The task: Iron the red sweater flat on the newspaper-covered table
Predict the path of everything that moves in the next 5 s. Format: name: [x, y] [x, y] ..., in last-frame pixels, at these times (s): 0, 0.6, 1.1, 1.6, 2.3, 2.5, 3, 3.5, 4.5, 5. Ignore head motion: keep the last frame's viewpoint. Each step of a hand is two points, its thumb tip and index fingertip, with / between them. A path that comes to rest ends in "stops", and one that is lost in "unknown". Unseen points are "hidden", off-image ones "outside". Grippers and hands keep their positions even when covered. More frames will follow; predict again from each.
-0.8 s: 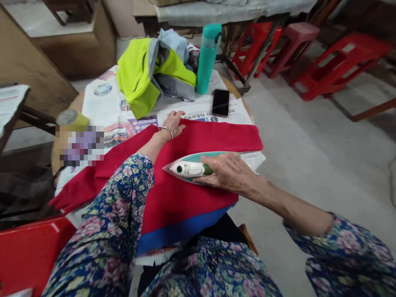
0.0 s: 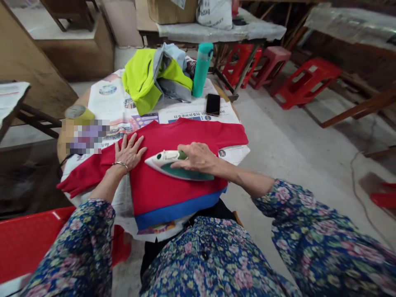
green and white iron: [178, 164] [166, 191] [182, 163] [174, 155] [151, 178] [155, 183] [158, 183] [159, 187] [149, 204] [139, 212]
left hand: [145, 146]/[143, 137] [142, 147]/[141, 138] [135, 147]/[138, 139] [135, 150]/[141, 139] unknown
right hand: [171, 165]/[178, 157] [163, 197]/[163, 184] [171, 149]/[177, 150] [162, 140]/[170, 139] [131, 169]/[142, 168] [127, 177]/[142, 176] [162, 171]/[158, 158] [195, 205]/[184, 185] [173, 152]/[169, 141] [171, 152]/[168, 141]

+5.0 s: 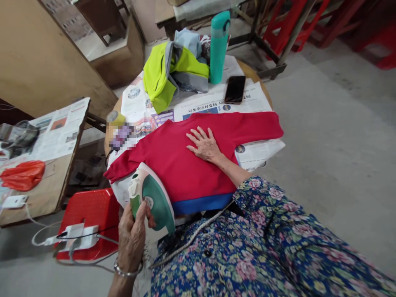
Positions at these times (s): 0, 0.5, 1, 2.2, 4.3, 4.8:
green and white iron: [152, 200] [152, 180] [160, 144] [163, 175] [140, 159] [159, 185]
left hand: [149, 197]/[146, 211] [149, 171]/[145, 184] [160, 129]/[153, 137] [163, 164]/[157, 176] [136, 142]/[131, 150] [158, 177]/[155, 188]

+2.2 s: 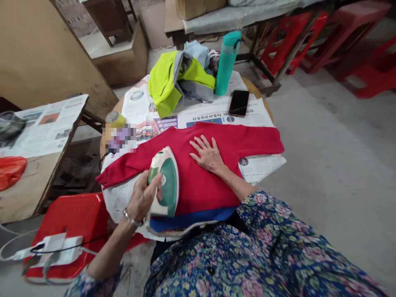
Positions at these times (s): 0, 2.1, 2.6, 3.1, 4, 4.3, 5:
green and white iron: [163, 183] [139, 164] [158, 194] [159, 151] [155, 200] [183, 183] [159, 205]
left hand: [165, 171]/[157, 184] [136, 146]/[130, 154] [159, 186]/[154, 198] [160, 136]/[155, 141] [158, 201]/[144, 204] [184, 180]/[174, 181] [155, 191]/[151, 208]
right hand: [190, 153]/[188, 142] [192, 150]/[190, 139] [193, 150]/[191, 140] [193, 150]/[191, 140] [199, 145]/[196, 135] [203, 143]/[201, 134] [202, 144]/[200, 135]

